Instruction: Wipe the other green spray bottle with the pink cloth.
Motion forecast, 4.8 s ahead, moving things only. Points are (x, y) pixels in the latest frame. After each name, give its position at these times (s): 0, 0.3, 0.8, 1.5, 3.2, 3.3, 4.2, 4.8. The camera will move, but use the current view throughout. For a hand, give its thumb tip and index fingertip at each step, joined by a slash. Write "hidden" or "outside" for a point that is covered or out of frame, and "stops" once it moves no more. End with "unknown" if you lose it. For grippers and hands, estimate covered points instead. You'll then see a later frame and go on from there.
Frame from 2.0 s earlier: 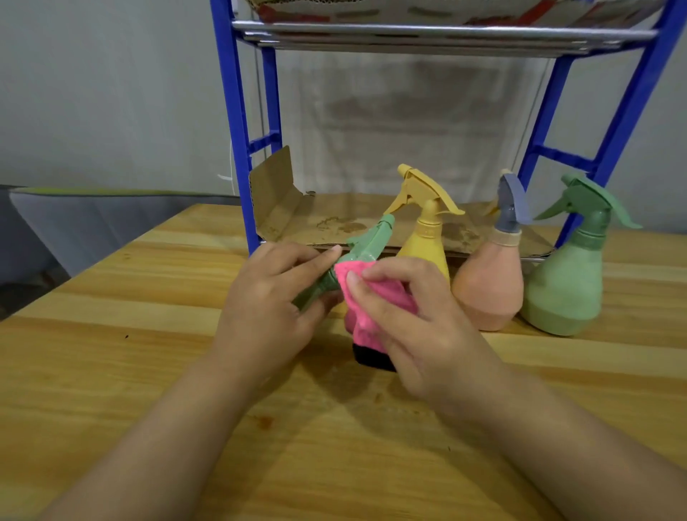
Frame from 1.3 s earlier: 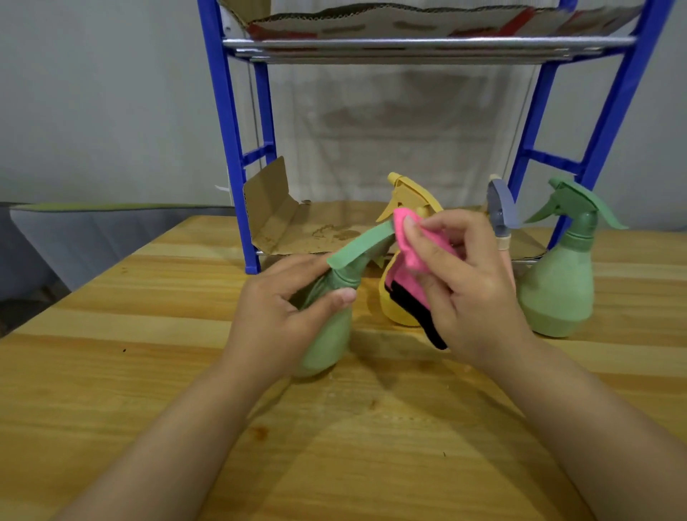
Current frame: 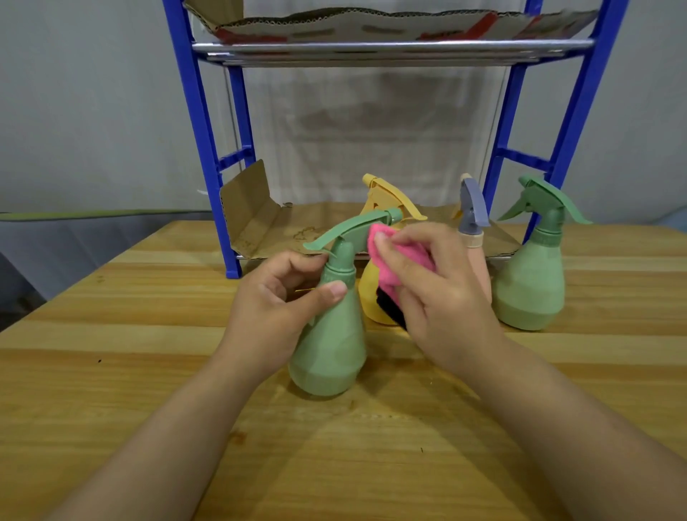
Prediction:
green spray bottle: (333, 322) (326, 320) (322, 321) (313, 305) (312, 265) (315, 303) (321, 313) (324, 308)
pink cloth with black trim: (395, 269) (396, 278) (399, 292) (376, 327) hidden (342, 304) (365, 335) (395, 316)
left hand: (344, 292)/(335, 267) (333, 292)/(324, 266) (323, 290)/(317, 266) (306, 269)/(295, 244) (303, 259)/(317, 281) (322, 265)/(326, 259) (308, 272)/(315, 272) (346, 330)/(309, 265)

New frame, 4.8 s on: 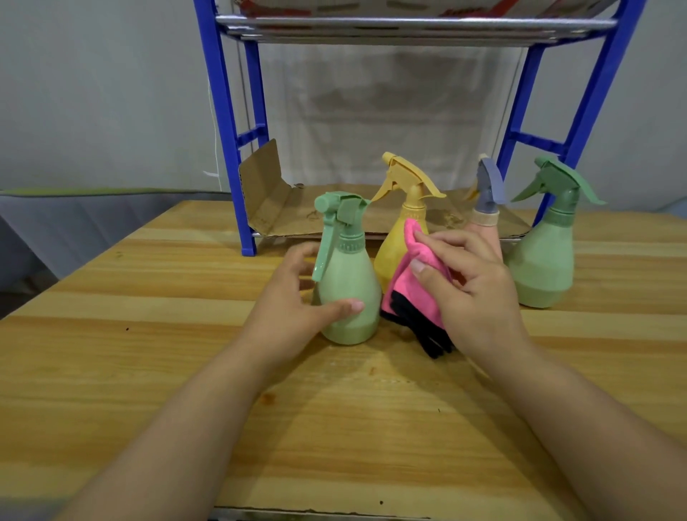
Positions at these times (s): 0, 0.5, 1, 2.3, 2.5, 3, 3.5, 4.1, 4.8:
green spray bottle: (348, 279) (349, 253) (328, 244) (343, 242) (361, 247) (355, 238) (364, 240) (364, 235) (352, 249)
pink cloth with black trim: (415, 288) (420, 272) (368, 281) (369, 262) (396, 265) (393, 252) (408, 257) (404, 262) (381, 267)
left hand: (369, 300)/(333, 238) (354, 270)/(339, 230) (345, 253)/(330, 213) (341, 256)/(348, 241) (338, 258)/(347, 250) (327, 258)/(351, 249) (346, 273)/(342, 251) (353, 289)/(355, 253) (360, 283)/(367, 268)
right hand: (414, 260)/(415, 226) (417, 247)/(413, 211) (367, 282)/(359, 234) (355, 273)/(371, 203) (387, 246)/(385, 201) (384, 255)/(388, 201) (404, 236)/(390, 191) (399, 245)/(390, 195) (382, 258)/(375, 212)

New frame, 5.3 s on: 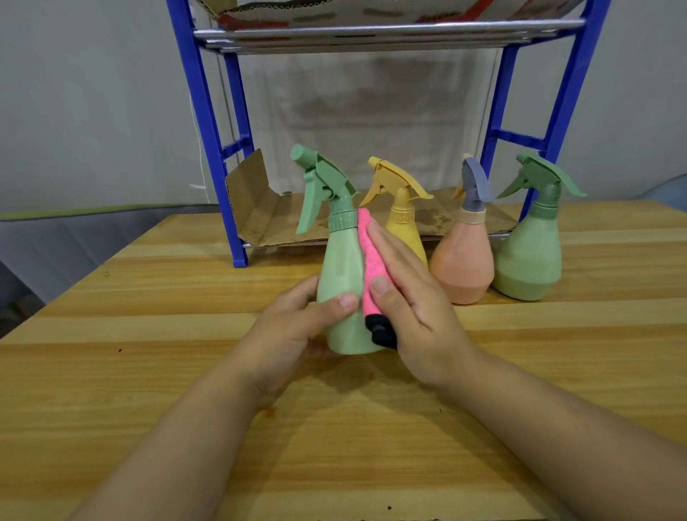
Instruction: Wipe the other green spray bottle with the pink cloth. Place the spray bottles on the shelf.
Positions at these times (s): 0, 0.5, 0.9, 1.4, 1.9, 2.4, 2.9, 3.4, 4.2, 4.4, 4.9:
green spray bottle: (343, 266) (346, 265) (351, 261) (346, 254) (329, 258) (317, 265) (318, 252) stops
pink cloth with black trim: (374, 275) (377, 274) (381, 274) (379, 280) (374, 299) (388, 305) (395, 306) (399, 306) (563, 346) (589, 353) outside
left hand: (357, 302)/(363, 275) (354, 299)/(353, 251) (348, 288)/(358, 257) (354, 282)/(345, 253) (336, 284)/(330, 249) (330, 283)/(308, 248) (330, 273)/(302, 245) (324, 280)/(293, 250) (610, 357)/(607, 326) (681, 349)/(666, 340) outside
right hand: (372, 271)/(367, 220) (371, 269)/(372, 214) (374, 271)/(378, 213) (373, 264)/(375, 216) (363, 284)/(354, 247) (379, 283)/(365, 263) (389, 278)/(374, 263) (385, 286)/(379, 256) (610, 301)/(611, 272) outside outside

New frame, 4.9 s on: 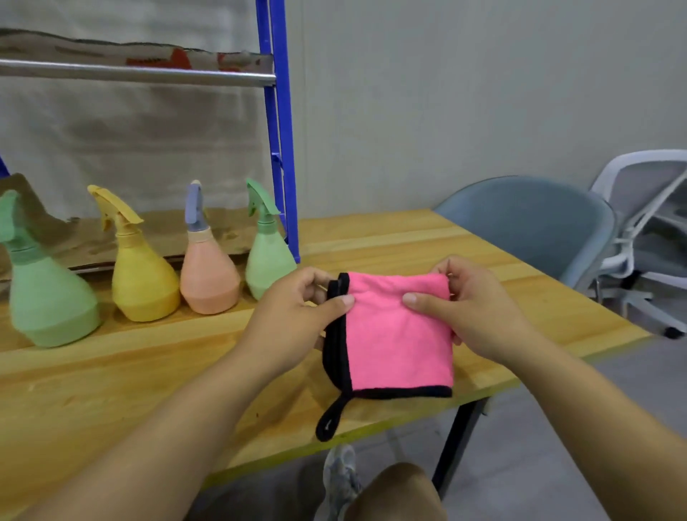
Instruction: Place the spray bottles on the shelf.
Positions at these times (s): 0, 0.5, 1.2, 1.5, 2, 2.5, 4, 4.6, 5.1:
pink cloth with black trim: (393, 336) (368, 335) stops
pink spray bottle with purple trigger: (207, 262) (207, 262) (207, 262) (219, 259) (198, 178) outside outside outside outside
green spray bottle: (269, 252) (269, 252) (269, 252) (270, 254) (278, 200) outside (165, 13) (161, 9) (161, 9)
left hand: (351, 296)/(346, 288) (303, 307)/(294, 292) (222, 269)/(171, 236) (227, 262)/(204, 244) (219, 205)/(198, 151) outside outside outside outside
right hand: (401, 299)/(428, 292) (367, 284)/(376, 267) (255, 262)/(276, 223) (254, 264)/(265, 231) (261, 221)/(274, 179) outside outside/(172, 1) (138, 3)/(159, 9) (128, 203)/(148, 199)

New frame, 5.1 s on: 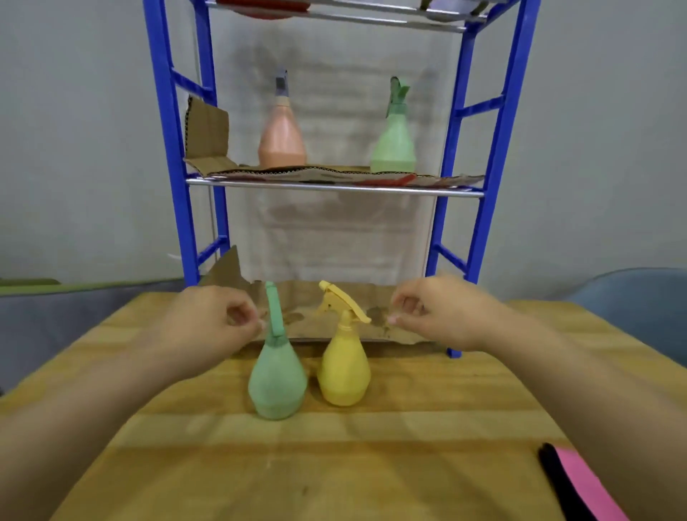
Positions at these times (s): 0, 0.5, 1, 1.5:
green spray bottle: (278, 365) (281, 364) (277, 337) (283, 292)
yellow spray bottle: (345, 356) (341, 357) (346, 350) (386, 283)
left hand: (267, 321)/(261, 329) (302, 387)/(263, 342) (290, 352)/(264, 315) (295, 305)/(275, 271)
right hand: (383, 318)/(387, 309) (342, 378)/(356, 329) (337, 369)/(354, 323) (373, 294)/(395, 264)

